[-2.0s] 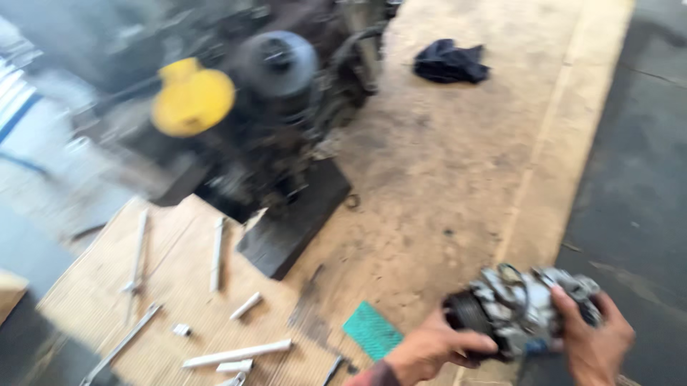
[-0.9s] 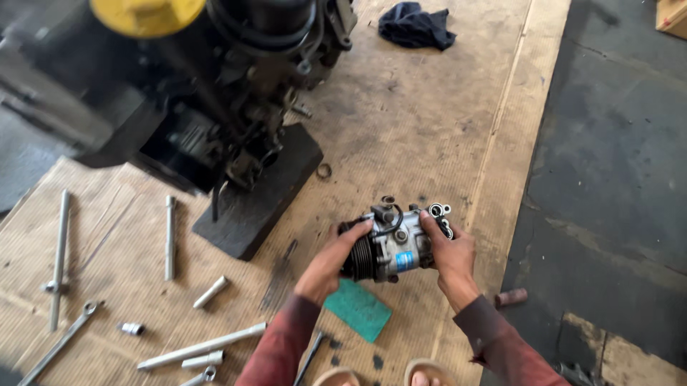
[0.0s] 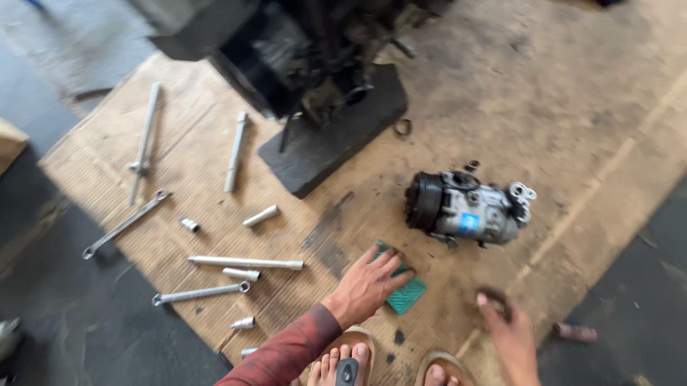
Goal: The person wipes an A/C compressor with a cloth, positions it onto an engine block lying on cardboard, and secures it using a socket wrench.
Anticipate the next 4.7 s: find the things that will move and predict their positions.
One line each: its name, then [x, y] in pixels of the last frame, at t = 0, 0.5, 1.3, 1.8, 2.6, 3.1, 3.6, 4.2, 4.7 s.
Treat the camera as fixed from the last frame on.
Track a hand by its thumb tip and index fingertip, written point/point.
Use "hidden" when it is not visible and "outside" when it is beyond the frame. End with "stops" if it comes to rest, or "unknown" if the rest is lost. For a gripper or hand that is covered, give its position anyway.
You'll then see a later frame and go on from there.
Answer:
silver A/C compressor with black pulley: [467, 208] [467, 208] [488, 200] [489, 272] [373, 331] [374, 326] [377, 337] [372, 339] [368, 331]
green plastic case: [399, 283] [297, 274] stops
left hand: [380, 300]/[409, 270] [309, 293]/[294, 242] [434, 258]/[423, 189] [433, 324]/[435, 233] [410, 350]/[378, 271] [405, 345]/[370, 267] [408, 343]/[373, 267] [408, 347]/[374, 270] [408, 351]/[371, 269]
right hand: [481, 299]/[482, 289] [492, 262]/[495, 250] [514, 186]/[502, 190] [462, 254]/[464, 244] [418, 347]/[368, 347] [444, 266]/[482, 277] [487, 282]/[525, 293] [463, 299]/[474, 292] [438, 361]/[420, 262]

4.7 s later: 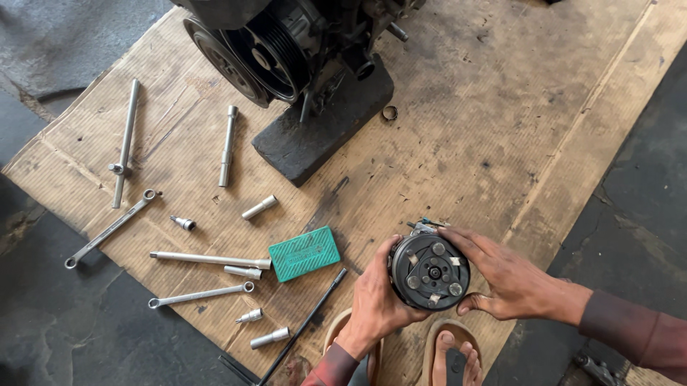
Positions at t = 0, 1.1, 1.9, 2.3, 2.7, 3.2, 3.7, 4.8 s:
silver A/C compressor with black pulley: [429, 269] [438, 275] [429, 269] [429, 270] [430, 271] [425, 264] [421, 261] [425, 252]
right hand: [460, 317]/[441, 227] [448, 217]/[504, 221] [460, 308]/[434, 245] [454, 322]/[435, 249] [467, 294]/[417, 256] [435, 316]/[450, 251] [437, 297]/[439, 242] [475, 294]/[416, 290]

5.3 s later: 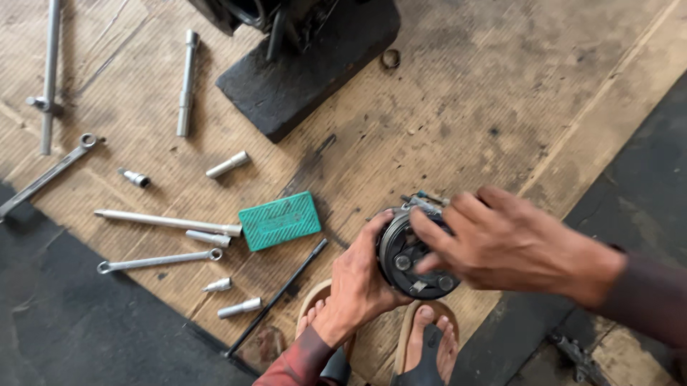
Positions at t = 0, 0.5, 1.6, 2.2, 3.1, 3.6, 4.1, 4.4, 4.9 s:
silver A/C compressor with black pulley: [416, 250] [414, 241] [453, 263] [384, 241] [345, 250] [385, 162] [405, 53] [393, 50] [388, 50]
left hand: [424, 288]/[388, 211] [421, 287]/[386, 211] [458, 296]/[433, 220] [372, 235]/[330, 205] [310, 236]/[308, 231] [380, 203]/[334, 162] [408, 92]/[344, 41] [390, 91]/[331, 54] [368, 111]/[310, 97]
right hand: [438, 261]/[422, 206] [472, 284]/[405, 294] [464, 293]/[450, 285] [426, 225]/[409, 233] [381, 238]/[390, 246] [430, 169]/[429, 128] [435, 65]/[442, 11] [430, 60]/outside [436, 55]/outside

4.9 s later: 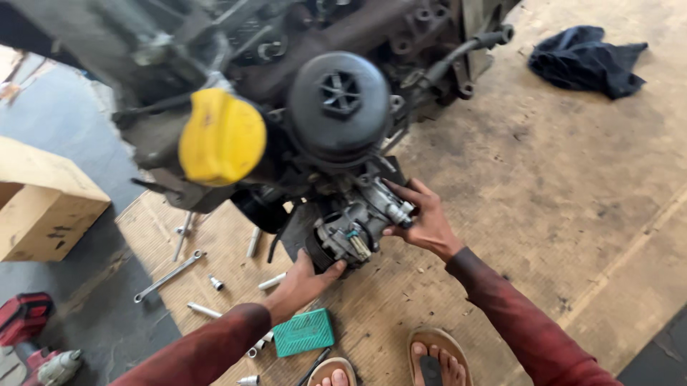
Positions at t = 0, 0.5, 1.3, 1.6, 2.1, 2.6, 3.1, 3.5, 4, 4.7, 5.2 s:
silver A/C compressor with black pulley: [357, 224] [347, 221] [352, 261] [355, 255] [337, 255] [346, 239] [349, 239] [360, 238] [318, 254] [325, 258] [350, 256]
left hand: [343, 264]/[315, 245] [314, 264]/[331, 243] [310, 273]/[341, 256] [301, 262]/[332, 250] [289, 257]/[317, 244] [282, 245]/[319, 231] [295, 260]/[315, 244] [308, 261]/[331, 246] [274, 263]/[307, 248] [286, 262]/[313, 250] [294, 267]/[315, 249]
right hand: [379, 235]/[386, 179] [369, 228]/[379, 183] [407, 249]/[417, 226] [400, 243]/[412, 226] [394, 241]/[406, 227] [378, 229]/[391, 218] [381, 234]/[389, 222] [390, 236]/[399, 215] [355, 242]/[362, 223] [360, 235]/[360, 214] [414, 232]/[410, 217]

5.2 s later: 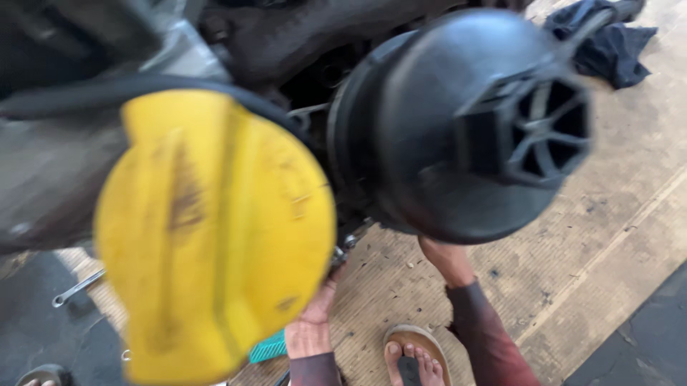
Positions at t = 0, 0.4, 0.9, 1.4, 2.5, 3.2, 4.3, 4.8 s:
silver A/C compressor with black pulley: [343, 247] [305, 270] [310, 257] [316, 244] [339, 213] [337, 214] [345, 213] [342, 217]
left hand: [275, 261]/[299, 235] [274, 260]/[299, 235] [270, 247]/[298, 225] [264, 247]/[299, 224] [262, 237]/[307, 215] [255, 243]/[305, 216] [259, 236]/[304, 212] [262, 236]/[310, 217]
right hand: [419, 219]/[415, 202] [416, 207]/[417, 202] [413, 196]/[412, 195] [413, 189]/[411, 177] [401, 186]/[399, 189] [403, 176]/[396, 188] [414, 187]/[405, 189] [339, 253]/[353, 251]

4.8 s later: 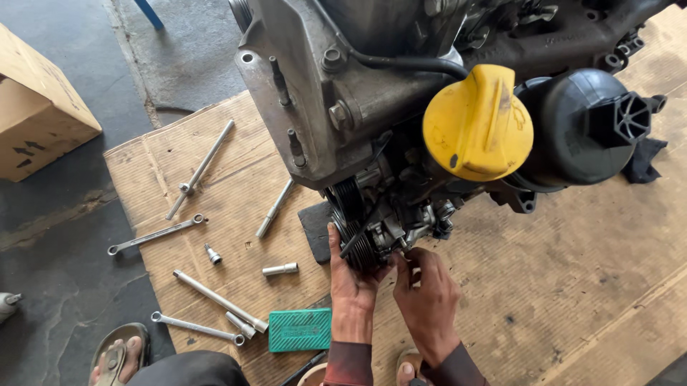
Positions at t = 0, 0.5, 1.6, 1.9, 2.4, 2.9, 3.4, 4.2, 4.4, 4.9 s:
right hand: [395, 254]/[407, 255] [414, 234]/[397, 257] [412, 233]/[392, 257] [412, 232]/[398, 262] [414, 234]/[398, 258] [383, 250]/[393, 257] [406, 235]/[394, 261] [398, 240]/[397, 251] [395, 239]/[387, 251] [408, 232]/[395, 252]

